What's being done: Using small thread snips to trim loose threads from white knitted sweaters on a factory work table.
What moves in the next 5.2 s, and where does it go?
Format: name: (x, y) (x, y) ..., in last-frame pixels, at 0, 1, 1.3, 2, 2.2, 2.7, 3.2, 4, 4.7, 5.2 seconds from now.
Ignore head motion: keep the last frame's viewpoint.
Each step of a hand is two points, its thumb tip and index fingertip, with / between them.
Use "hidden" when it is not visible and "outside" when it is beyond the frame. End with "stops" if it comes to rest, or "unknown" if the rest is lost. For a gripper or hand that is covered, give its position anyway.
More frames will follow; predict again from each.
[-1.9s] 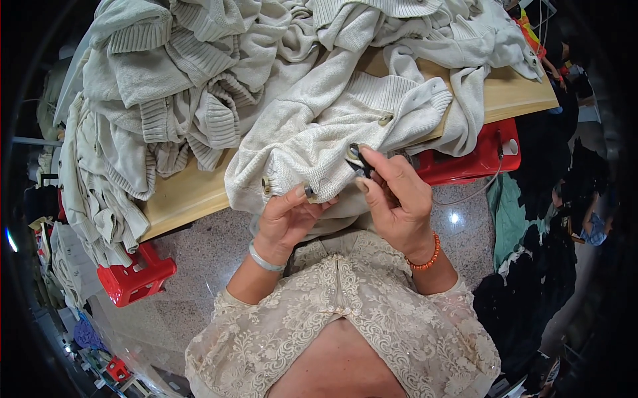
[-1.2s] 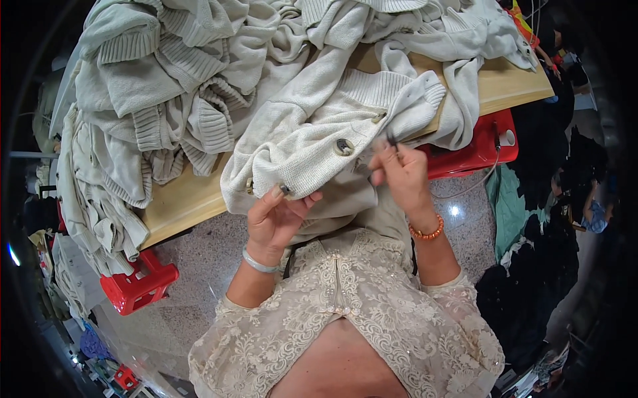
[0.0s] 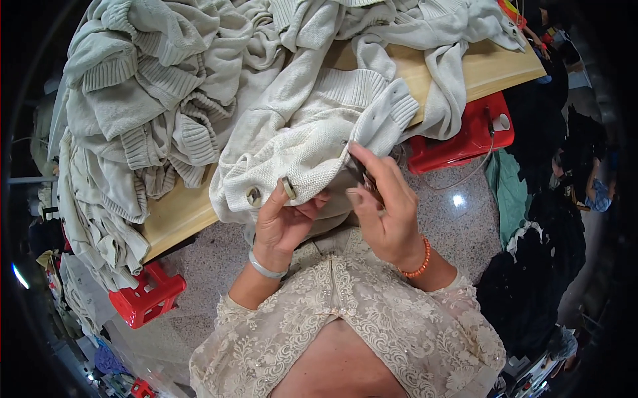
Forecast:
small black thread snips: (363, 175) (321, 199) (318, 200) (316, 198) (342, 173) (364, 175) (374, 136) (377, 184) (360, 172) (340, 194)
left hand: (274, 187)/(301, 162) (279, 187)/(295, 163) (282, 187)/(293, 159) (283, 189)/(296, 159) (282, 188)/(293, 157) (277, 190)/(289, 158) (229, 179)/(241, 156) (305, 185)/(321, 176) (294, 186)/(321, 163) (285, 191)/(314, 168)
right hand: (352, 189)/(360, 147) (335, 210)/(325, 181) (338, 209)/(323, 185) (337, 208)/(324, 183) (352, 188)/(343, 158) (344, 181)/(354, 150) (341, 147)/(356, 144) (341, 179)/(364, 183) (337, 169)/(342, 149) (353, 206)/(342, 173)

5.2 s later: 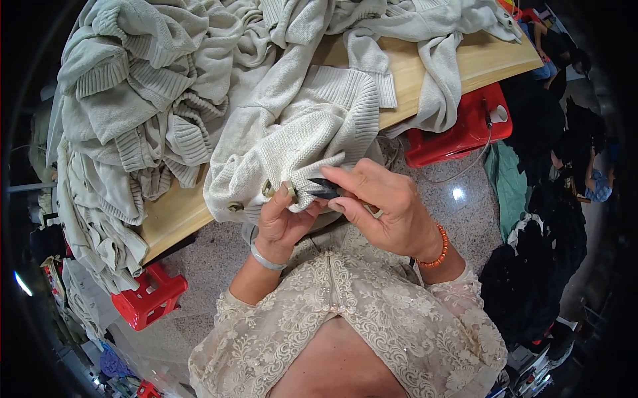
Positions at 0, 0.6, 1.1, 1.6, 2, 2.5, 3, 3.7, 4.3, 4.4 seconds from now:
small black thread snips: (332, 190) (321, 199) (323, 199) (339, 184) (323, 198) (324, 189) (384, 162) (349, 200) (345, 202) (350, 199)
left hand: (278, 188)/(307, 164) (283, 187)/(315, 167) (288, 186)/(319, 165) (288, 184)/(314, 160) (290, 187)/(316, 163) (284, 187)/(304, 173) (302, 203)/(306, 161) (315, 200)/(316, 161) stops
right hand: (346, 201)/(333, 168) (339, 205)/(324, 181) (341, 207)/(325, 182) (353, 196)/(339, 171) (342, 205)/(328, 182) (320, 198)/(316, 173) (365, 172)/(376, 138) (363, 212)/(356, 182) stops

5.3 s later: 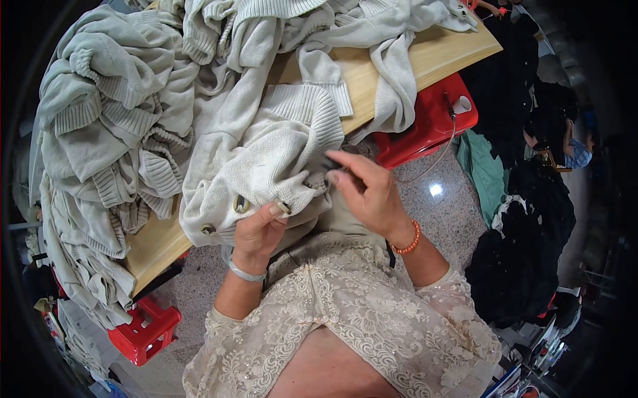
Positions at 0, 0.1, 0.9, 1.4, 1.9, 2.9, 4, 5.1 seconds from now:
small black thread snips: (339, 168) (314, 196) (358, 178) (333, 192) (342, 168) (341, 160) (300, 192) (317, 182)
left hand: (275, 205)/(274, 172) (275, 206)/(274, 173) (274, 199)/(276, 177) (287, 192)/(287, 174) (297, 195)/(300, 180) (279, 187)/(283, 171) (297, 193)/(295, 190) (300, 182)/(303, 179)
right hand: (337, 177)/(335, 154) (319, 208)/(309, 185) (333, 181)/(334, 162) (337, 186)/(312, 169) (324, 178)/(312, 173) (322, 169)/(319, 173) (308, 194)/(307, 182) (329, 192)/(329, 174)

